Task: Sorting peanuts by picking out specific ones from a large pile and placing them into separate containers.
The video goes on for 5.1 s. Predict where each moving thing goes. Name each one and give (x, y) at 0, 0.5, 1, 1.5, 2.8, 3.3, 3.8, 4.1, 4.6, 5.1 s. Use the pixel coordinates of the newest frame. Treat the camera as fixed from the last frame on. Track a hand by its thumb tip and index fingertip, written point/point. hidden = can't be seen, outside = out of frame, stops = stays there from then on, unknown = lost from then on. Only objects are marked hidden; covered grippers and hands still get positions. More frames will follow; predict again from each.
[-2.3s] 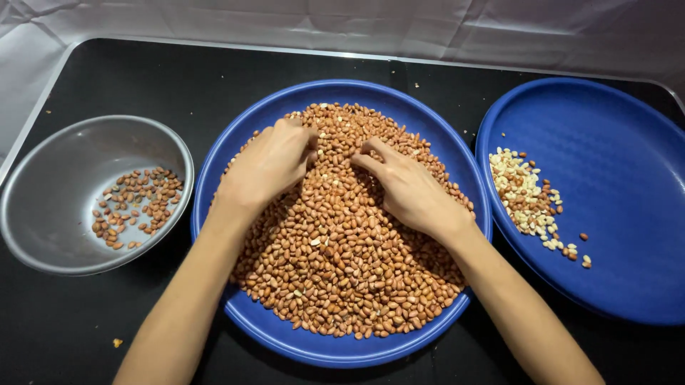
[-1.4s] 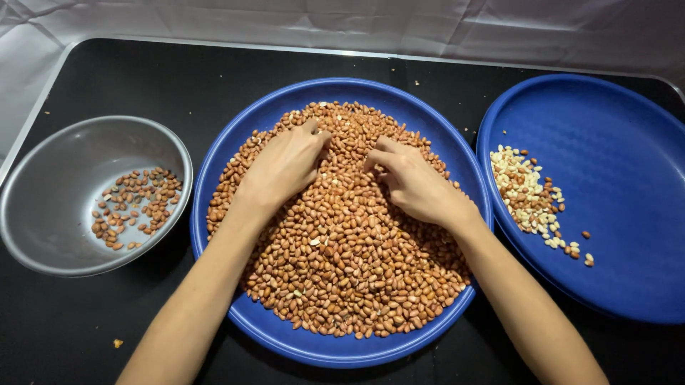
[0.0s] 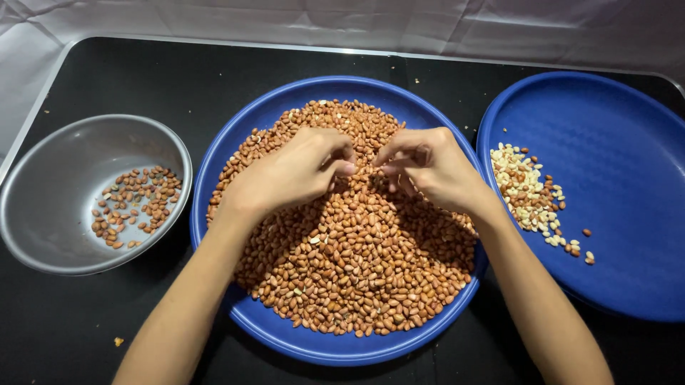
pale peanut: (379, 168) (472, 141) hidden hidden hidden hidden hidden hidden hidden hidden
pale peanut: hidden hidden hidden hidden hidden hidden (410, 181) (409, 184) (413, 182) (522, 144)
left hand: (349, 169)/(354, 168) (336, 168)/(336, 182) (331, 169)/(332, 173) (320, 161)/(323, 172) (300, 140)/(298, 164) (302, 161)/(300, 161) (337, 189)/(340, 185) (352, 200)/(357, 194) (374, 221)/(385, 203) (330, 191)/(313, 201)
right hand: (384, 170)/(376, 171) (491, 149)/(470, 145) (451, 162)/(441, 162) (421, 158)/(414, 155) (429, 179)/(425, 179) (423, 186)/(424, 186) (414, 187)/(415, 189) (410, 188)/(416, 189) (414, 188)/(421, 188) (527, 147)/(524, 148)

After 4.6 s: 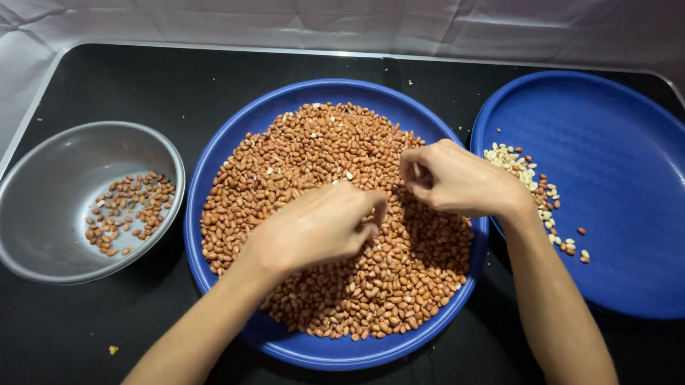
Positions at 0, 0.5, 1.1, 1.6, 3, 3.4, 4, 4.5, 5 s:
pale peanut: (408, 184) (516, 144) hidden hidden hidden hidden hidden hidden hidden
brown peanut: hidden hidden hidden hidden hidden hidden (372, 194) (263, 175) (144, 154)
left hand: (368, 224)/(380, 205) (324, 194)/(307, 204) (355, 228)/(362, 229) (328, 202)/(333, 206) (333, 192)/(348, 173) (332, 196)/(344, 198) (340, 211)/(357, 205) (310, 182)/(300, 186) (131, 155)/(138, 165)
right hand: (409, 190)/(415, 190) (521, 147)/(518, 148) (409, 183)/(412, 178) (427, 226)/(432, 215) (392, 209)/(404, 210) (394, 211)/(402, 210) (390, 204)/(396, 206) (378, 205)/(381, 201) (374, 205)/(372, 206)

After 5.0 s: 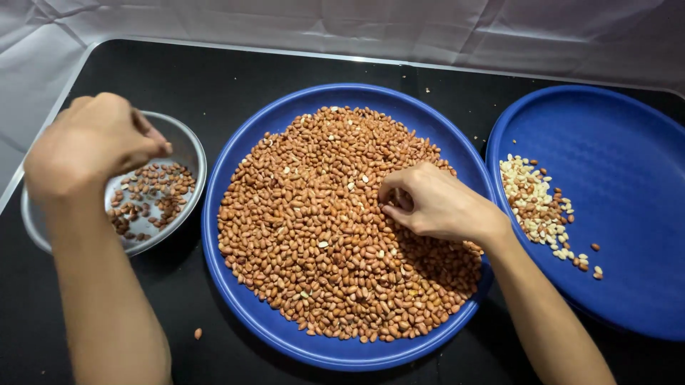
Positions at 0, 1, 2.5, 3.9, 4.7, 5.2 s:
left hand: (155, 149)/(161, 159) (342, 208)/(346, 218) (366, 199)/(376, 192) (274, 149)/(273, 154) (343, 168)/(343, 163) (348, 181)/(340, 187)
right hand: (388, 209)/(385, 210) (394, 202)/(395, 202) (396, 193)/(399, 197) (414, 178)/(395, 174) (400, 177)/(393, 171) (413, 173)/(405, 172)

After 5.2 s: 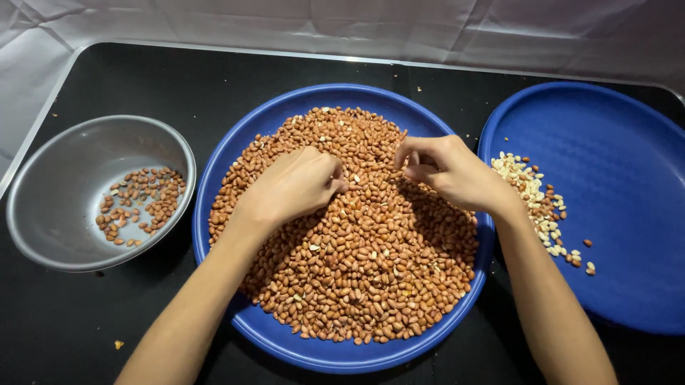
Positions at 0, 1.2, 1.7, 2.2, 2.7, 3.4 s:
brown peanut: hidden (365, 186) (364, 162) (367, 175) hidden hidden
left hand: (340, 183)/(332, 189) (358, 180)/(366, 186) (365, 168)/(359, 170) (362, 170)/(347, 191) (187, 141)/(188, 150) (270, 141)/(263, 168)
right hand: (405, 173)/(397, 172) (388, 197)/(396, 168) (377, 188)/(381, 183) (386, 184)/(387, 180) (394, 170)/(391, 173) (393, 169)/(391, 170)

